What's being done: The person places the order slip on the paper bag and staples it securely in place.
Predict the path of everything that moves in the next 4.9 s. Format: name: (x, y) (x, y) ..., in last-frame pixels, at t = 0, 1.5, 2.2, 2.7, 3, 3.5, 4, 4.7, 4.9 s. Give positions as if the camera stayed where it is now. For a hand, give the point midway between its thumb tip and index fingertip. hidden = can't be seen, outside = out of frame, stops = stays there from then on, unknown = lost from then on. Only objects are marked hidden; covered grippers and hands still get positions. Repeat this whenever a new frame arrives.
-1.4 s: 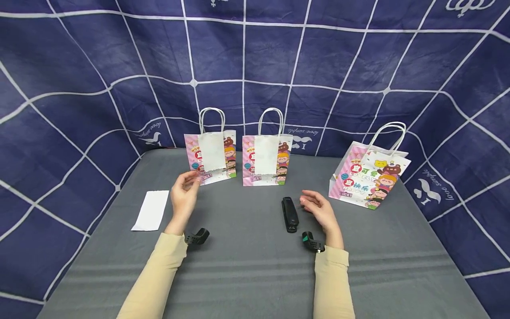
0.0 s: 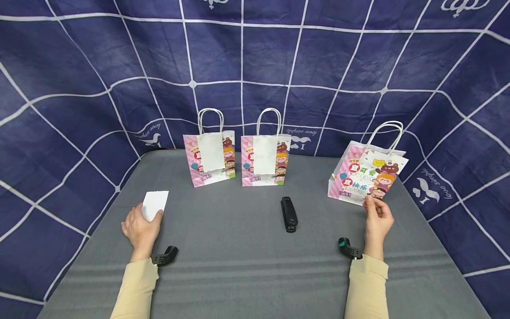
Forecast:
white paper order slip: (152, 208) (153, 206) (162, 211) (167, 207) (170, 205) (178, 205) (187, 207) (204, 204) (208, 203)
pink cartoon paper bag: (367, 175) (367, 176) (364, 177) (361, 176) (354, 173) (345, 169) (333, 165) (309, 164) (303, 164)
left hand: (143, 211) (142, 211) (142, 210) (147, 206) (152, 205) (160, 205) (170, 205) (187, 203) (191, 200)
right hand: (371, 199) (382, 202) (378, 201) (375, 200) (369, 198) (361, 192) (352, 188) (331, 182) (325, 182)

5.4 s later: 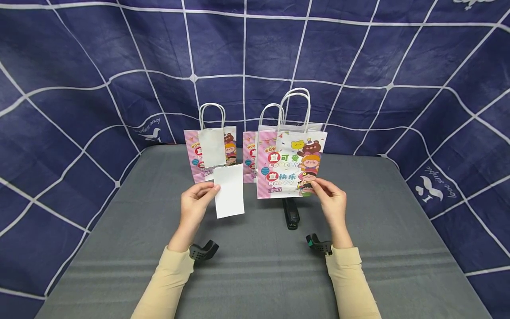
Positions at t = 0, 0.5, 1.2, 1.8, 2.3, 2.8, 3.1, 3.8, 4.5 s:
white paper order slip: (229, 191) (243, 190) (236, 190) (239, 192) (243, 197) (245, 198) (248, 200) (247, 208) (249, 208)
pink cartoon paper bag: (290, 165) (278, 167) (258, 174) (254, 183) (256, 192) (256, 192) (258, 194) (253, 203) (249, 212)
left hand: (212, 188) (226, 187) (220, 185) (223, 188) (227, 196) (228, 198) (231, 200) (228, 199) (230, 196)
right hand: (313, 182) (303, 185) (281, 193) (275, 200) (270, 202) (265, 189) (270, 187) (269, 187) (266, 193)

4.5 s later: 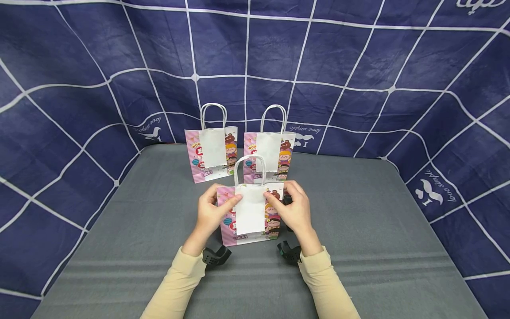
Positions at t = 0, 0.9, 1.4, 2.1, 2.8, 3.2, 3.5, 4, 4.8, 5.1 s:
black stapler: (288, 200) (288, 200) (288, 200) (288, 213) (289, 211) (287, 208) stops
right hand: (268, 195) (274, 192) (290, 187) (285, 194) (285, 196) (285, 194) (287, 196) (288, 194) (283, 191) (282, 190)

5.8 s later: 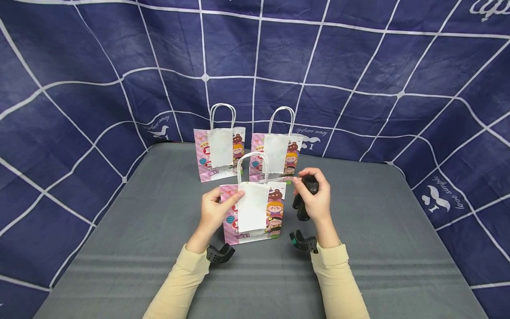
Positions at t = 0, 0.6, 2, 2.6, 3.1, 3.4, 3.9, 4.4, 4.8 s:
black stapler: (305, 196) (294, 185) (264, 174) (260, 173) (259, 174) (259, 174) (258, 176) (256, 178) (255, 178)
left hand: (236, 194) (237, 194) (239, 197) (239, 196) (239, 196) (240, 197) (239, 197) (245, 200) (245, 201)
right hand: (295, 178) (281, 169) (252, 155) (246, 154) (243, 155) (243, 155) (241, 158) (237, 162) (235, 163)

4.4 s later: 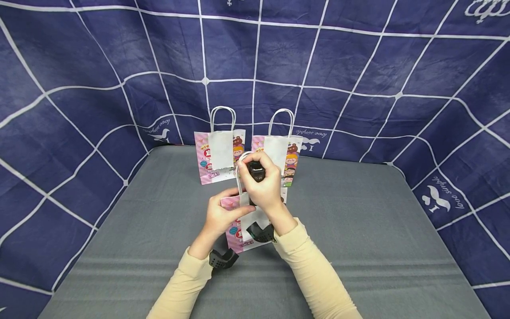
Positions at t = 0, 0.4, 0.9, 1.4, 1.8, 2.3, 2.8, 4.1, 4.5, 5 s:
black stapler: (256, 179) (255, 179) (255, 181) (256, 182) (255, 182) (256, 184) (258, 186) (256, 183) (257, 184) (259, 190)
right hand: (237, 163) (235, 164) (240, 161) (272, 157) (268, 177) (261, 192) (260, 201) stops

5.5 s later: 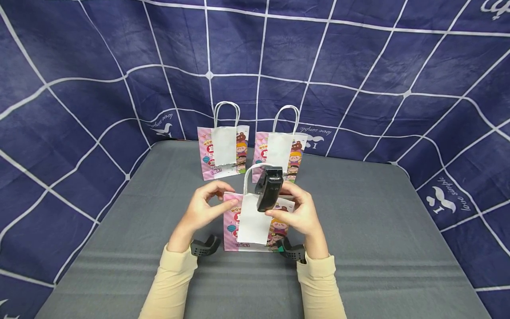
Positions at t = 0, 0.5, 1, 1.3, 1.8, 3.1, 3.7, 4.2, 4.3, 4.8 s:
white paper order slip: (254, 220) (254, 215) (254, 213) (247, 202) (226, 190) (182, 180) (173, 179) stops
pink cartoon paper bag: (257, 223) (257, 220) (256, 218) (247, 208) (228, 195) (183, 184) (174, 183) stops
black stapler: (269, 188) (279, 183) (284, 180) (292, 175) (301, 172) (314, 184) (313, 191) (308, 197) stops
left hand: (230, 199) (227, 195) (227, 193) (217, 186) (191, 176) (139, 172) (130, 173) stops
right hand: (265, 201) (276, 191) (278, 190) (286, 185) (300, 180) (322, 186) (318, 191) (313, 195) stops

